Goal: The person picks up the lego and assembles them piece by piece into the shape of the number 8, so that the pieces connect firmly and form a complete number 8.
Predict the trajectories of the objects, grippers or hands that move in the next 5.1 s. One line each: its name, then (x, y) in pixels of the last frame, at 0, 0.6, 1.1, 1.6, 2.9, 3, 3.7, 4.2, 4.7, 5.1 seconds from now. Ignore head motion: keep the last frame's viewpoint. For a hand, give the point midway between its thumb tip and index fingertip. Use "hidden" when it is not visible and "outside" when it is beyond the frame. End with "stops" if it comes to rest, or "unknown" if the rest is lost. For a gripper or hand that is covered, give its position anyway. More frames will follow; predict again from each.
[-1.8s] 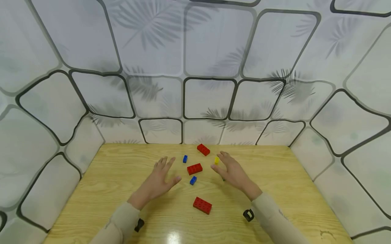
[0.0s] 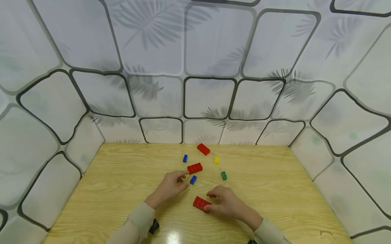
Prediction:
small blue lego brick: (193, 180) (193, 180) (193, 180) (193, 180) (193, 179) (193, 180) (192, 182) (190, 187) (189, 196) (191, 201)
left hand: (189, 179) (191, 178) (193, 178) (194, 178) (194, 180) (194, 180) (193, 184) (191, 189) (192, 198) (194, 202)

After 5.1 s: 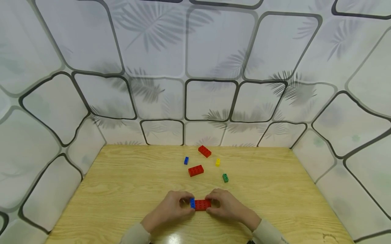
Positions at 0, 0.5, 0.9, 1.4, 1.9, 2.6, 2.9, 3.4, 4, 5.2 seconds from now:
right hand: (205, 204) (205, 204) (205, 204) (205, 204) (205, 203) (205, 203) (205, 204) (207, 201) (217, 184) (225, 177)

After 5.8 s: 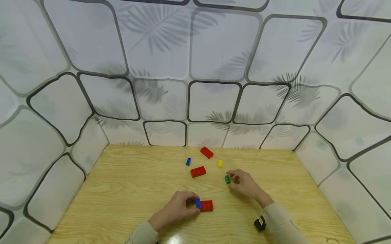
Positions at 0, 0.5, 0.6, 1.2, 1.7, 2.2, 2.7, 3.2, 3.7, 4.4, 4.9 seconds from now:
small green lego brick: (228, 180) (228, 179) (228, 179) (228, 180) (227, 182) (225, 184) (224, 187) (221, 191) (219, 195) (215, 199) (214, 202)
right hand: (228, 179) (227, 179) (227, 179) (227, 180) (226, 181) (224, 184) (222, 187) (219, 193) (217, 196) (213, 201) (212, 202)

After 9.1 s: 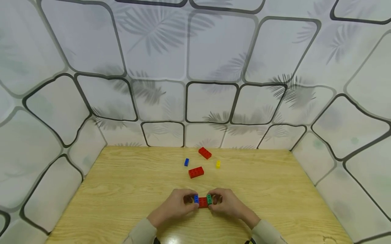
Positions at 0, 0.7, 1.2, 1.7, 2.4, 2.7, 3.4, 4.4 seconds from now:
left hand: (198, 199) (189, 180) (190, 175) stops

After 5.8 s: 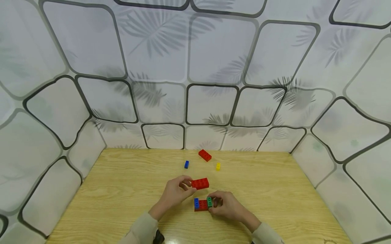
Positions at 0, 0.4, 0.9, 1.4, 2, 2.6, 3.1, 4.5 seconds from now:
large red lego brick: (200, 184) (201, 186) (202, 190) (203, 194) (203, 197) stops
left hand: (195, 185) (196, 187) (197, 191) (197, 195) (198, 197) (198, 198) stops

